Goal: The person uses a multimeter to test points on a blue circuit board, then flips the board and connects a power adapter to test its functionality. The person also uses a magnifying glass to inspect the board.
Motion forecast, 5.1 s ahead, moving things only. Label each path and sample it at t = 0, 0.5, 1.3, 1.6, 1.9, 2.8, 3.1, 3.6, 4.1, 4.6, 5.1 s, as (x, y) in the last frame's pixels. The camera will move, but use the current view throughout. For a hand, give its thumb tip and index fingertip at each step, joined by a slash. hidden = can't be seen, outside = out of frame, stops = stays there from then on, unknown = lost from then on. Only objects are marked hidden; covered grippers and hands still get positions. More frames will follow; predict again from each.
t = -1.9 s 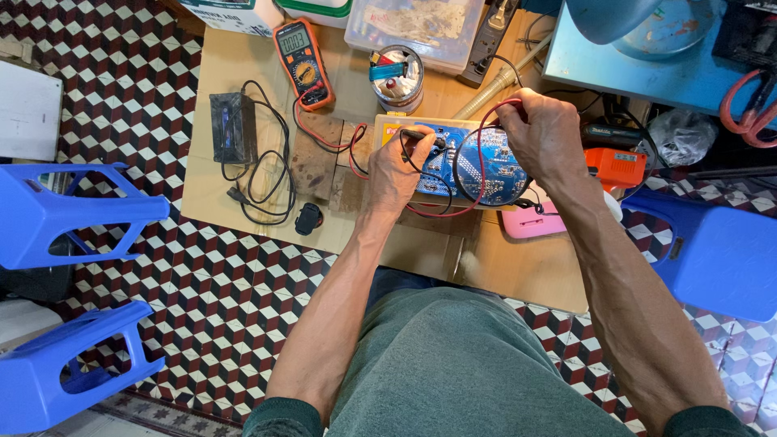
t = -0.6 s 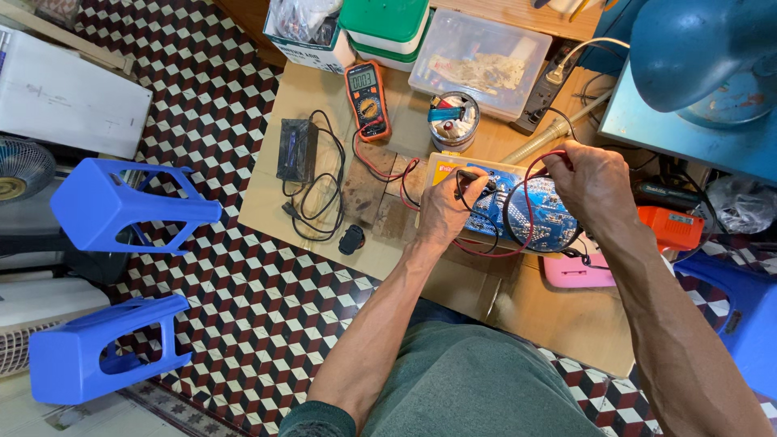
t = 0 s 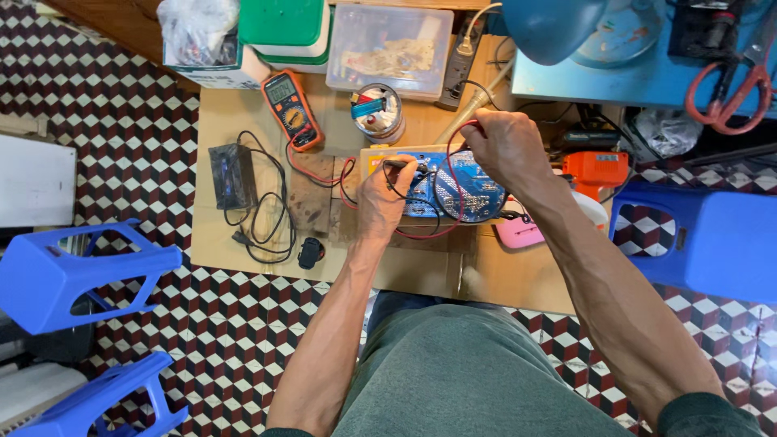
red multimeter probe: (471, 136) (470, 132) (476, 130) (483, 127) (487, 127) (480, 129) stops
right hand: (461, 127)/(473, 131) (461, 124)/(475, 129) (463, 125)/(468, 126) (472, 123)/(480, 124) stops

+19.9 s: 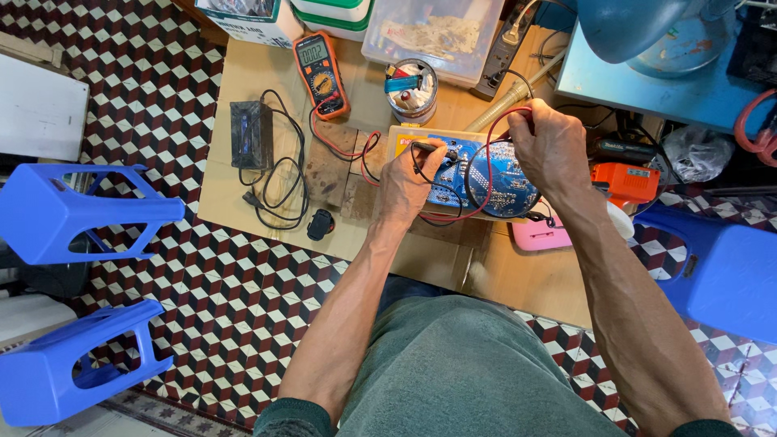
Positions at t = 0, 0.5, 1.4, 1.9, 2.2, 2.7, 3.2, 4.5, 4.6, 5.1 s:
red multimeter probe: (518, 121) (519, 123) (521, 123) (523, 125) (522, 123) (524, 124) (526, 127) (356, 182) stops
black multimeter probe: (429, 148) (428, 149) (432, 148) (433, 152) (432, 153) (428, 155) (409, 157) hidden hidden hidden
left hand: (443, 151)/(441, 146) (443, 151)/(441, 147) (443, 150)/(442, 148) (445, 152)/(443, 149) (443, 154)/(443, 150) (438, 156)/(437, 152) (423, 157)/(424, 153) (333, 130)/(338, 116) (373, 108)/(377, 96) (465, 122)/(485, 101)
right hand: (510, 114)/(519, 118) (511, 114)/(519, 119) (504, 117)/(518, 120) (501, 117)/(515, 119) (501, 119)/(513, 123) (498, 120)/(508, 118) (497, 126)/(505, 123) (459, 174)/(468, 164) (471, 135)/(479, 126) (517, 100)/(519, 101)

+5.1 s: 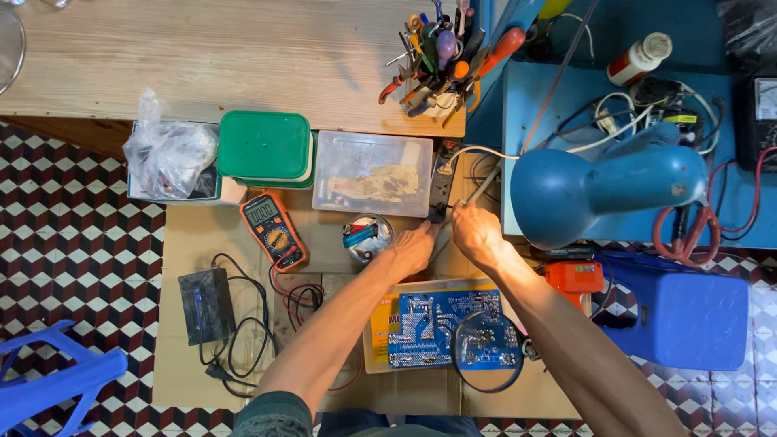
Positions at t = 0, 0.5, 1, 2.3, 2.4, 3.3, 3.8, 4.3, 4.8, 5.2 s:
black power plug: (438, 212) (441, 213) (450, 218) (445, 216) (444, 216) (433, 235) stops
left hand: (421, 250)/(434, 226) (430, 249)/(432, 218) (428, 250)/(437, 227) (433, 254)/(437, 232) (434, 254)/(436, 236) (431, 248)/(435, 218) (405, 242)/(411, 227) (345, 387)/(351, 385) (377, 431)/(391, 432) (476, 416)/(454, 383)
right hand: (462, 222)/(463, 220) (465, 226)/(467, 230) (466, 227)/(469, 228) (449, 215)/(457, 225) (446, 212)/(454, 223) (460, 238)/(463, 228) (575, 335)/(567, 328) outside/(599, 416) (615, 394)/(620, 357) (605, 376)/(604, 341)

